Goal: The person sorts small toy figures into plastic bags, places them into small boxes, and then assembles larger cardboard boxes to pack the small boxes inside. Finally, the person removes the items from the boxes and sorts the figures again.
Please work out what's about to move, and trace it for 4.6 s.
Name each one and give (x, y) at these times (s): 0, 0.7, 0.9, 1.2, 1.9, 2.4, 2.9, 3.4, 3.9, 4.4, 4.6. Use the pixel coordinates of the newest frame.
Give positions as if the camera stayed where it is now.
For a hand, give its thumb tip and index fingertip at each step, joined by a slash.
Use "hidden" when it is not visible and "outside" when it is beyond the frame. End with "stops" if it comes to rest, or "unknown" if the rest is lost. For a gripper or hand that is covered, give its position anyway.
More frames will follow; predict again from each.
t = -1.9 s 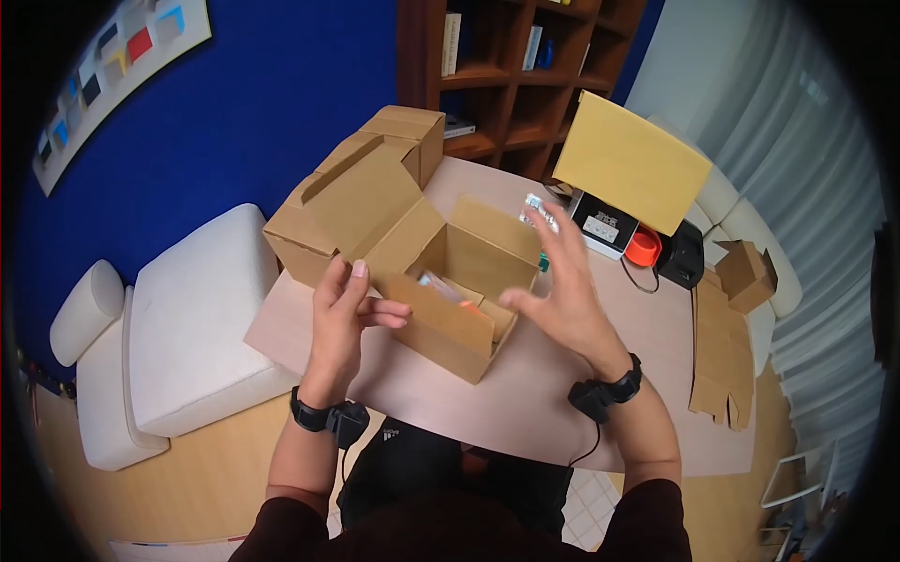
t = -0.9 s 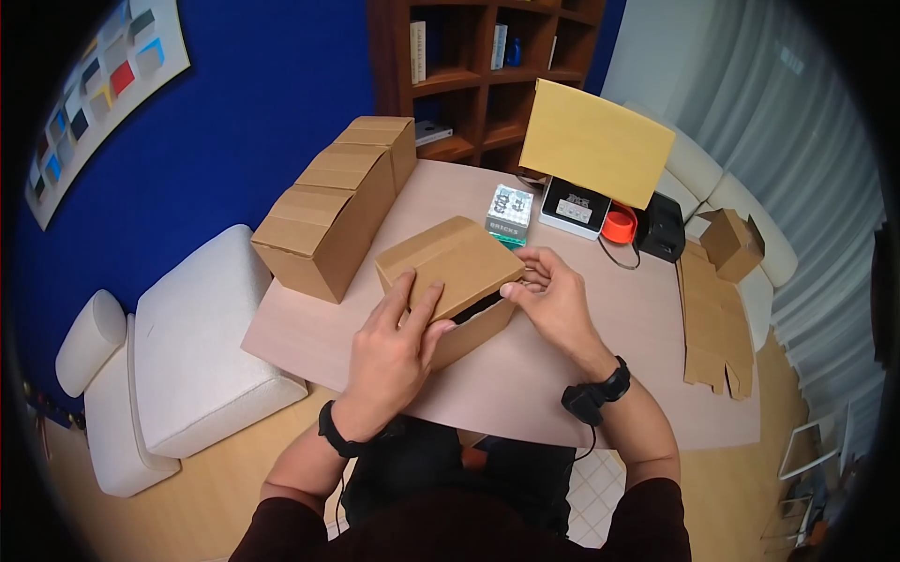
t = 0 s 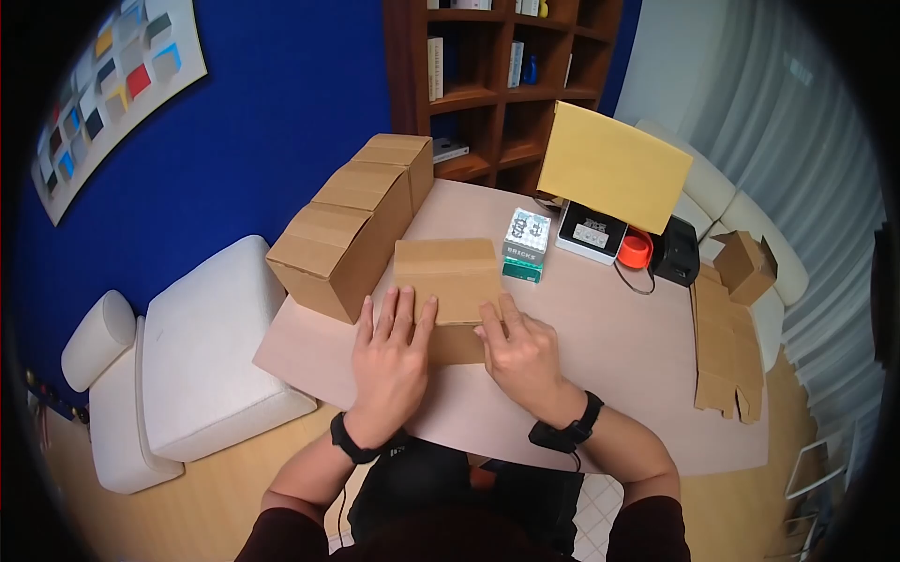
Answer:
brown cardboard box: (447, 298) (449, 214) (455, 201) (458, 192) (468, 176) (479, 165) stops
brown cardboard box: (727, 347) (727, 347) (727, 347) (727, 343) (727, 354) (776, 337) (657, 157) (641, 147) (669, 157) (657, 151) (643, 145)
left hand: (407, 343)/(435, 296) (442, 234)/(457, 199) (440, 221)/(458, 184) (445, 205)/(458, 175) (491, 210)/(491, 178) (587, 216)/(585, 193) (584, 230)/(535, 127) (555, 206)/(541, 143) (596, 244)/(560, 168) (582, 207)/(550, 162) (553, 189)/(549, 169)
right hand: (489, 329)/(489, 304) (629, 254)/(631, 227) (687, 284)/(698, 264) (733, 364)/(762, 352) (738, 389)/(751, 382) (828, 351)/(825, 352) (765, 247)/(763, 235) (668, 250)/(708, 196) (695, 266)/(696, 213) (692, 266)/(681, 228) (674, 270)/(683, 214)

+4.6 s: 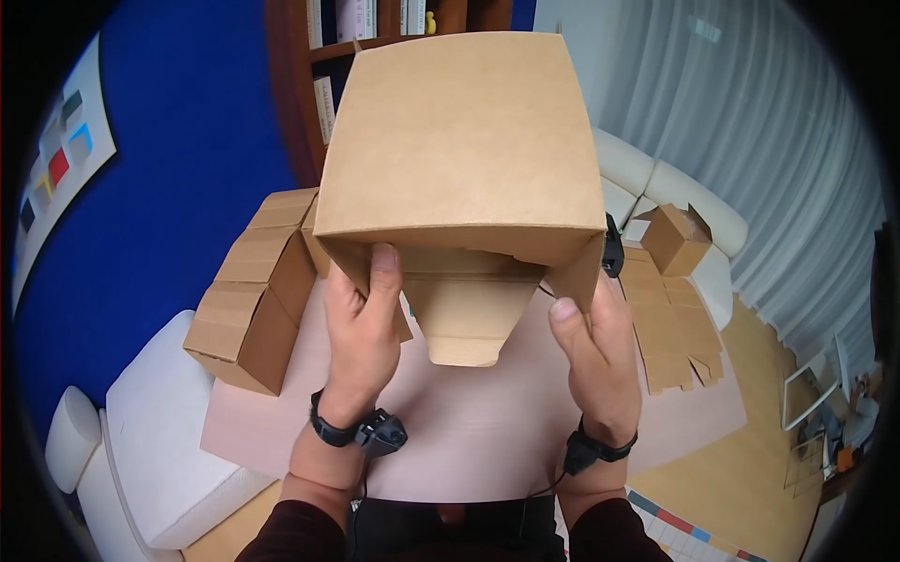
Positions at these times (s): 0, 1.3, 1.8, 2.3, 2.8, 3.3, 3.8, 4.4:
brown cardboard box: (461, 176) (486, 201) (526, 212) (555, 191) (504, 192) (503, 201) (499, 172) (550, 186)
left hand: (389, 247)/(396, 217) (426, 308)/(366, 316) (427, 339)/(455, 304) (467, 350)/(479, 258) (462, 310)/(345, 245) (479, 306)/(375, 233) (449, 336)/(360, 215) (518, 365)/(412, 227)
right hand: (558, 299)/(567, 224) (580, 282)/(599, 252) (596, 289)/(621, 254) (606, 279)/(627, 232) (531, 309)/(612, 232) (543, 304)/(615, 239) (527, 293)/(625, 231) (573, 285)/(665, 246)

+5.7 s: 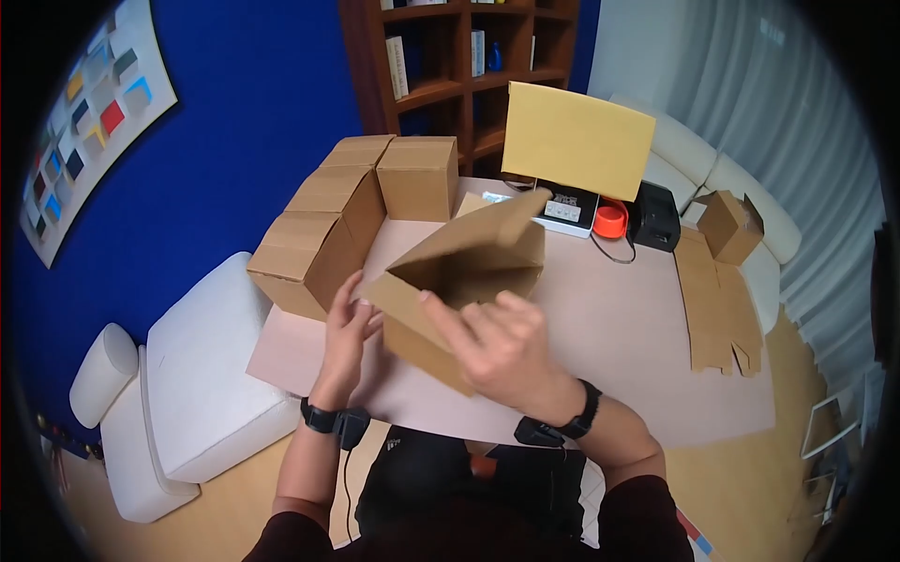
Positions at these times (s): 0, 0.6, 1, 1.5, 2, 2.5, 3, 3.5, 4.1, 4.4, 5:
brown cardboard box: (461, 295) (364, 307) (380, 290) (417, 275) (388, 274) (389, 307) (426, 337) (415, 336) (383, 308) (382, 265) (419, 206)
small white and grey toy box: (495, 198) (495, 198) (495, 198) (493, 213) (514, 206) (434, 319) hidden hidden hidden hidden hidden
left hand: (374, 298)/(374, 280) (379, 344)/(380, 317) (389, 329)/(389, 299) (376, 349)/(381, 300) (392, 354)/(378, 300) (382, 343)/(365, 278) (417, 291)/(394, 236) (451, 343)/(456, 302) (439, 341)/(444, 292) (429, 284)/(441, 243) (412, 227)/(427, 193)
right hand: (456, 334)/(430, 294) (414, 327)/(380, 289) (519, 210)/(514, 168) (506, 250)/(487, 199) (525, 234)/(520, 186) (504, 301)/(505, 219) (486, 318)/(489, 281) (489, 334)/(492, 283) (475, 338)/(484, 279) (577, 306)/(579, 256) (734, 353)/(754, 344)

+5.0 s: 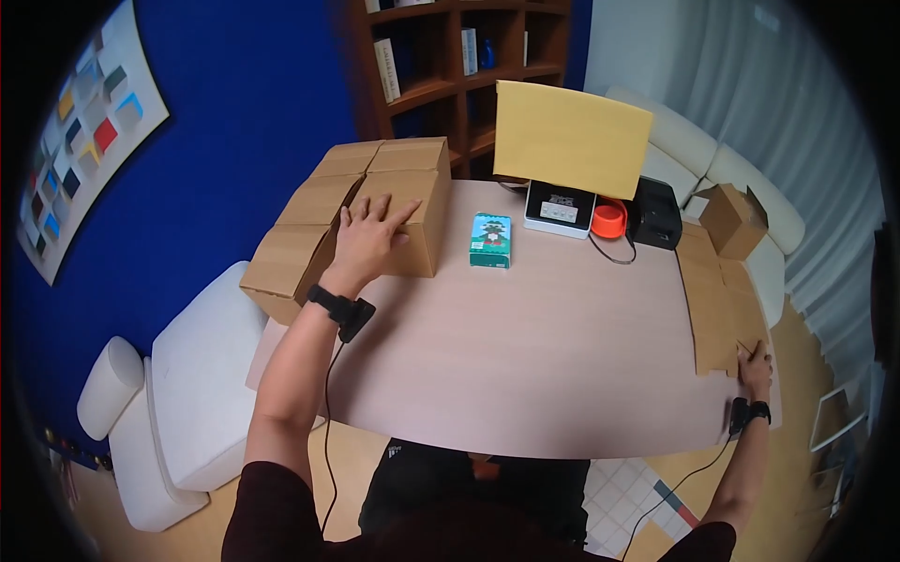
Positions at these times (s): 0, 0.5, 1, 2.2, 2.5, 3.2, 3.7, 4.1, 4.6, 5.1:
brown cardboard box: (398, 221) (401, 194) stops
brown cardboard box: (723, 305) (719, 300) (771, 271) (569, 147) (596, 132) (570, 117) (562, 114) (604, 114) (588, 121) (564, 131)
left hand: (401, 236)/(414, 200) (489, 309)/(511, 265) (573, 333)/(610, 279) (495, 241)/(515, 176) (464, 238)/(513, 170) (482, 249)/(485, 164) (520, 267)/(416, 174) (515, 275)/(535, 206) (544, 287)/(532, 204) (524, 249)/(438, 163)
right hand: (740, 352)/(760, 342) (744, 344)/(760, 331) (827, 315)/(830, 312) (616, 239)/(625, 213) (628, 249)/(626, 209) (665, 271)/(654, 156) (612, 233)/(665, 163) (646, 221)/(686, 178) (691, 236)/(699, 185) (594, 244)/(671, 192)

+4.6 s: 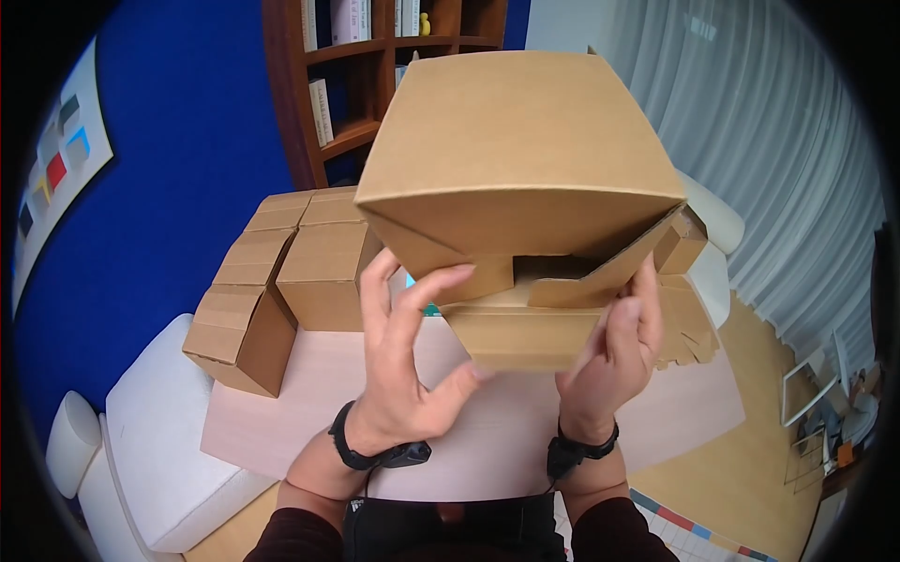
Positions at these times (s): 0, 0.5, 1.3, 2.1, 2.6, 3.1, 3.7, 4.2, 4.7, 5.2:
brown cardboard box: (517, 183) (492, 199) (485, 211) (347, 377) (330, 358) (322, 353) (379, 370) (417, 355) (430, 363) (433, 359)
small teal toy box: (420, 295) (420, 295) (420, 295) (420, 295) (420, 295) (430, 279) (420, 338) hidden hidden hidden
left hand: (480, 353)/(461, 274) (457, 316)/(364, 238) (332, 305)/(408, 240) (286, 382)/(279, 345) (290, 380)/(268, 345) (280, 378)/(278, 361) (324, 343)/(322, 323) (379, 342)/(360, 305) (441, 404)/(423, 345) (409, 396)/(435, 362)
right hand: (628, 287)/(634, 229) (527, 305)/(605, 243) (668, 319)/(673, 233) (388, 450)/(359, 409) (414, 273)/(408, 236) (435, 322)/(416, 271) (422, 383)/(439, 270) (466, 355)/(465, 325) (480, 366)/(478, 344) (487, 367)/(485, 331)

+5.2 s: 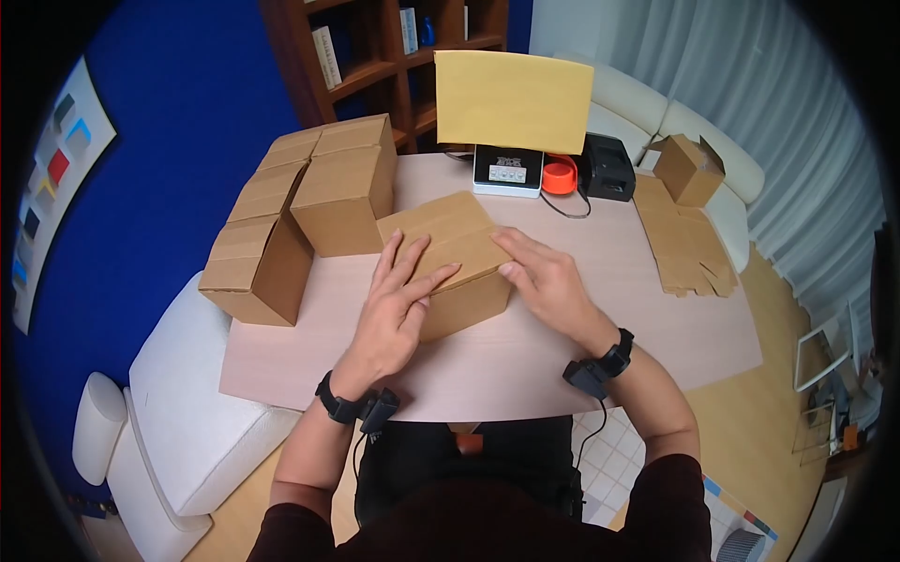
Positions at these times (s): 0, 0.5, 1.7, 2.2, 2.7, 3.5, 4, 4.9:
brown cardboard box: (447, 264) (452, 259) (452, 259) (487, 219) (493, 222) (499, 239) (509, 243) (511, 236)
left hand: (423, 302)/(449, 266) (365, 260)/(369, 241) (436, 177)/(421, 163) (438, 209)/(439, 196) (439, 225)/(444, 179) (484, 230)/(446, 180) (444, 225)/(434, 203) (457, 237)/(474, 240)
right hand: (503, 272)/(499, 235) (536, 240)/(543, 213) (587, 164)/(588, 159) (544, 209)/(521, 193) (554, 222)/(535, 190) (505, 232)/(524, 216) (563, 227)/(560, 213) (510, 320)/(506, 307)

